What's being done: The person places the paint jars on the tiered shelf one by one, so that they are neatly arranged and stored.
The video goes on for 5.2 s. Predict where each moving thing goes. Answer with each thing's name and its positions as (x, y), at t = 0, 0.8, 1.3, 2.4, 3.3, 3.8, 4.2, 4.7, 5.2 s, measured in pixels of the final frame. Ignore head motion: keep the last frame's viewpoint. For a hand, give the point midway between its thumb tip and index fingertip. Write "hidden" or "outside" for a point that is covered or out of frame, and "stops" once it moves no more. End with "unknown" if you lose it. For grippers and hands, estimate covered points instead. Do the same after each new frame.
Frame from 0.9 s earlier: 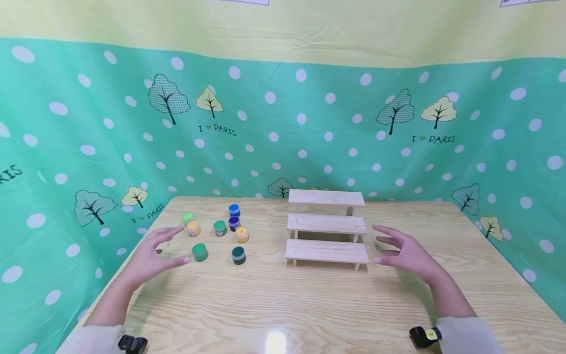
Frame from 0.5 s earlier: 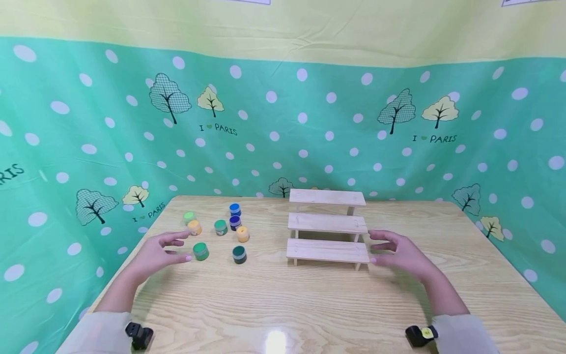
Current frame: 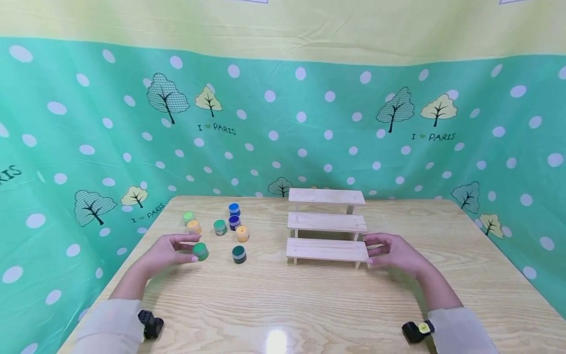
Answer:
green paint jar: (201, 252) (204, 251) (214, 242) (242, 229) (267, 217) (281, 213) (293, 208) (307, 202) (320, 198)
left hand: (194, 248) (200, 249) (211, 241) (239, 228) (264, 218) (279, 213) (291, 207) (305, 202) (319, 199)

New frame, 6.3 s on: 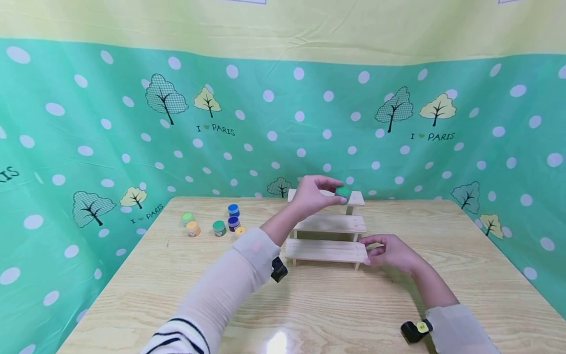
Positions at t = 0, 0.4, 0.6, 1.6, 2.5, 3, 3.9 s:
left hand: (344, 193) (347, 192) (348, 191) (348, 191) (345, 190) (341, 193) (327, 200)

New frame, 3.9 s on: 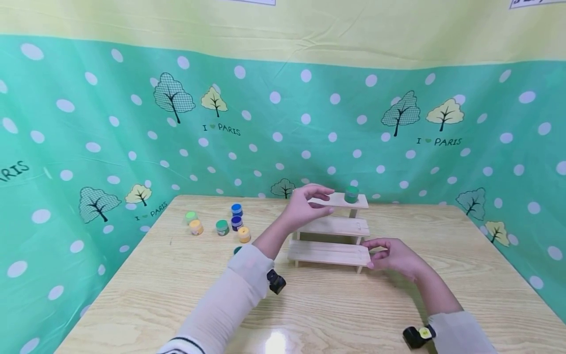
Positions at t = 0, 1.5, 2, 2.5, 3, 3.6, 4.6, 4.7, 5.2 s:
left hand: (332, 202) (291, 221) (274, 228) (257, 233) (247, 245) (238, 251) (236, 257) (237, 257) (238, 252)

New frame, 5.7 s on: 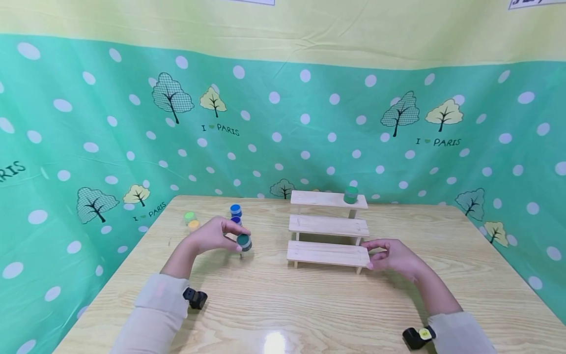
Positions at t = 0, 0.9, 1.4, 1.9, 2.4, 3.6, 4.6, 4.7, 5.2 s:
dark green paint jar: (244, 243) (252, 228) (258, 223) (268, 218) (284, 214) (318, 205) (325, 194) stops
left hand: (241, 243) (248, 228) (255, 223) (266, 218) (283, 214) (318, 205) (325, 192) stops

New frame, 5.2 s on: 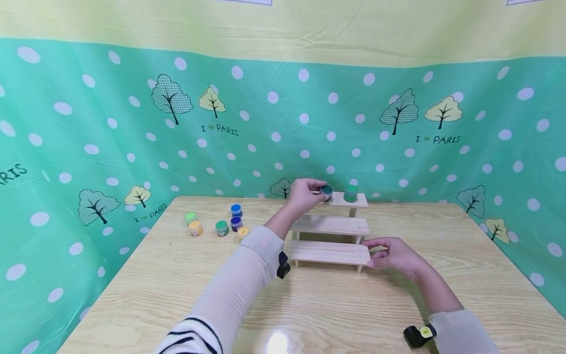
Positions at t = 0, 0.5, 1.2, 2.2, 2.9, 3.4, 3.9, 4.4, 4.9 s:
left hand: (326, 191) (322, 191) (315, 192) (292, 200) (273, 212) (257, 218) (241, 221) (223, 223) (204, 222)

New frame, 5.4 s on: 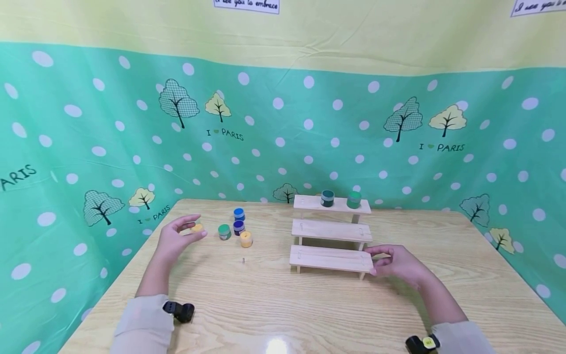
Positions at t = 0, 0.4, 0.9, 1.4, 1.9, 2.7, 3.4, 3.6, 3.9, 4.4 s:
pale orange paint jar: (197, 229) (197, 229) (197, 229) (199, 232) (199, 232) (207, 228) (215, 225) (219, 224) (224, 223) (237, 223)
left hand: (197, 224) (196, 224) (195, 228) (196, 232) (196, 231) (202, 227) (212, 223) (215, 223) (220, 221) (233, 223)

